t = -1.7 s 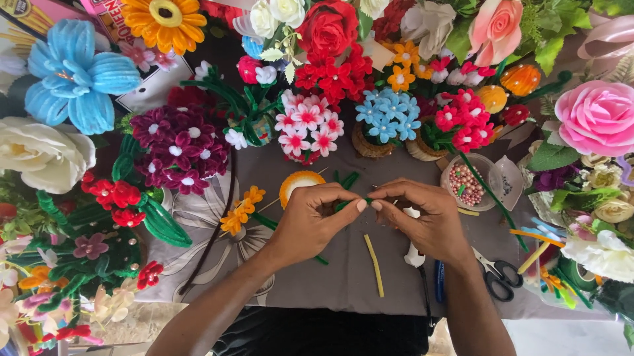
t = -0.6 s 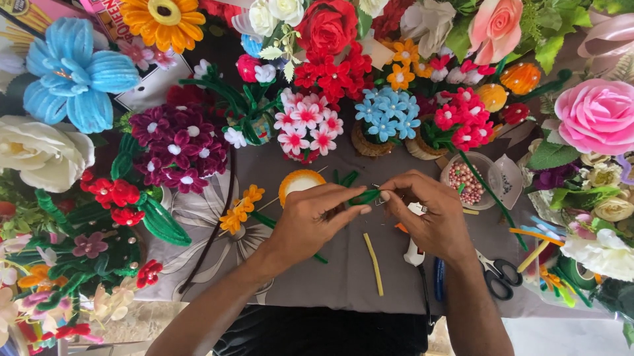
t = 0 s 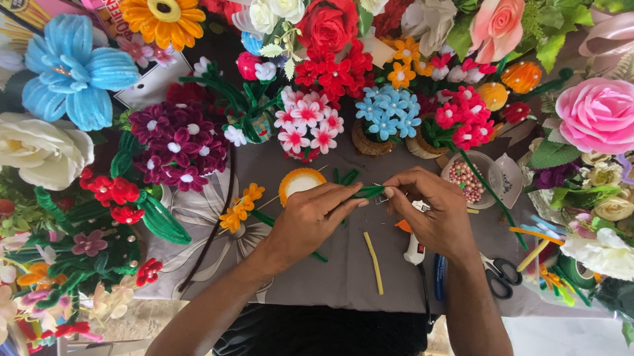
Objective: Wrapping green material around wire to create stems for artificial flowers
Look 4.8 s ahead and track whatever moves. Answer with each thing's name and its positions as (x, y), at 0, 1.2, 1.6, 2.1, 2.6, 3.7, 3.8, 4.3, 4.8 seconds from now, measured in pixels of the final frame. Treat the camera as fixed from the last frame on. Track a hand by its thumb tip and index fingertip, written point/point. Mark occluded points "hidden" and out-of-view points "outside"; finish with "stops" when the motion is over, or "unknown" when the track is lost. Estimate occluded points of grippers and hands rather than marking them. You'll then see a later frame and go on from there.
green pipe-cleaner leaf on thin wire: (368, 192) (368, 195) (359, 205) (340, 177) (324, 164) (348, 192) (350, 194) (357, 197) (359, 190)
short green pipe-cleaner piece: (337, 176) (337, 176) (337, 176) (351, 173) (365, 170) (356, 181) (356, 179) (361, 183) (359, 178)
left hand: (358, 202)/(364, 184) (354, 203)/(361, 195) (353, 211)/(357, 207) (341, 190)/(344, 181) (330, 174)/(331, 167) (353, 184)/(353, 178) (357, 188)/(358, 183) (365, 203)/(366, 190) (361, 199)/(367, 188)
right hand: (389, 189)/(385, 188) (387, 192)/(382, 190) (375, 199)/(367, 193) (336, 212)/(352, 212) (376, 191)/(378, 184) (372, 198)/(368, 192) (372, 198)/(367, 192) (372, 194)/(367, 183) (375, 193)/(370, 181)

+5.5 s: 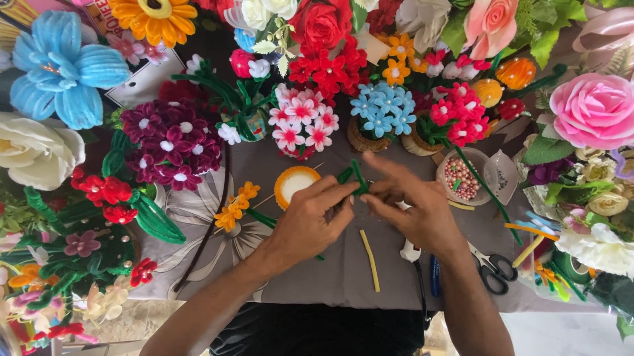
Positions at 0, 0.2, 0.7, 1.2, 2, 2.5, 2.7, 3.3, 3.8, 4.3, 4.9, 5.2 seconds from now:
green pipe-cleaner leaf on thin wire: (357, 193) (360, 197) (358, 201) (348, 201) (337, 203) (338, 206) (337, 207) (324, 187) (325, 187) (334, 205) (333, 212) (334, 213)
short green pipe-cleaner piece: (360, 178) (360, 183) (367, 193) (371, 194) (359, 211) (360, 214) (360, 214) (348, 183) (353, 188) (366, 198) (366, 204) (365, 212)
left hand: (351, 198)/(363, 187) (351, 202)/(360, 197) (348, 203)/(358, 200) (355, 201)/(363, 198) (354, 209)/(362, 202) (356, 215)/(364, 209) (356, 215)/(363, 209) (347, 184)/(351, 180) (346, 188)/(351, 186) (356, 205)/(359, 205) (355, 212)/(361, 216) (357, 219)/(359, 225)
right hand: (367, 197)/(365, 162) (363, 202)/(352, 180) (364, 206)/(359, 190) (364, 207)/(364, 193) (376, 203)/(369, 185) (374, 202)/(370, 186) (373, 202)/(368, 184) (366, 197)/(364, 190) (378, 193)/(381, 170) (377, 195)/(378, 186) (372, 201)/(372, 189) (375, 207)/(373, 195)

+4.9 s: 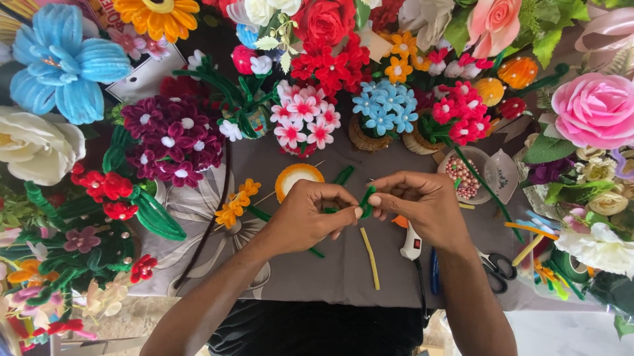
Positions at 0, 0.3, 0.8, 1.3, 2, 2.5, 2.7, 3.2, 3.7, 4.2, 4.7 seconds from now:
green pipe-cleaner leaf on thin wire: (335, 210) (335, 211) (351, 203) (346, 201) (346, 201) (341, 206) (339, 204) (346, 202) (339, 199) (337, 201) (332, 205)
short green pipe-cleaner piece: (368, 202) (367, 210) (370, 200) (372, 190) (372, 190) (373, 192) (370, 192) (378, 195) stops
left hand: (356, 210)/(362, 214) (358, 217)/(361, 223) (366, 219)/(369, 198) (357, 200)/(364, 193) (359, 198)/(367, 191) (358, 198)/(366, 189) (355, 199)/(365, 196) (357, 202)/(366, 199) (358, 199)/(367, 193) (356, 201)/(367, 201) (355, 200)/(365, 202)
right hand: (373, 199)/(373, 187) (376, 205)/(374, 193) (384, 193)/(384, 186) (388, 186)/(388, 179) (386, 186)/(387, 180) (387, 188)/(387, 182) (385, 191)/(385, 186) (378, 204)/(371, 189) (384, 198)/(377, 193) (383, 201)/(376, 194) (379, 203)/(372, 197)

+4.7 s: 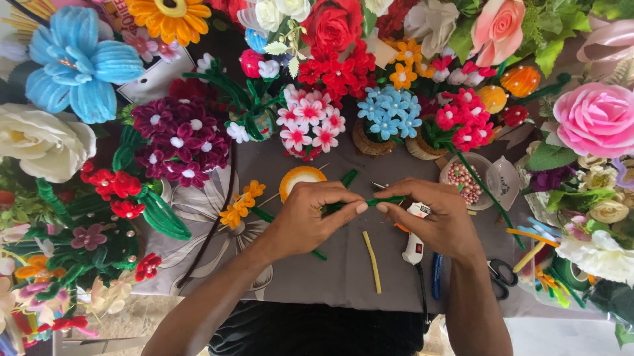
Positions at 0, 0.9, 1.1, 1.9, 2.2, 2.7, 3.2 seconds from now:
green pipe-cleaner leaf on thin wire: (337, 207) (336, 210) (336, 208) hidden hidden hidden (332, 225)
left hand: (359, 202)/(370, 204) (359, 208)/(366, 213) (360, 207)/(367, 211) (359, 214)/(358, 224) (360, 214)/(362, 220) (364, 215)/(364, 223) (358, 224)/(360, 225)
right hand: (383, 206)/(377, 199) (377, 210)/(369, 205) (375, 206)/(369, 203) (375, 218)/(369, 217) (379, 226)/(370, 222) (379, 224)/(372, 219) (366, 224)/(364, 219)

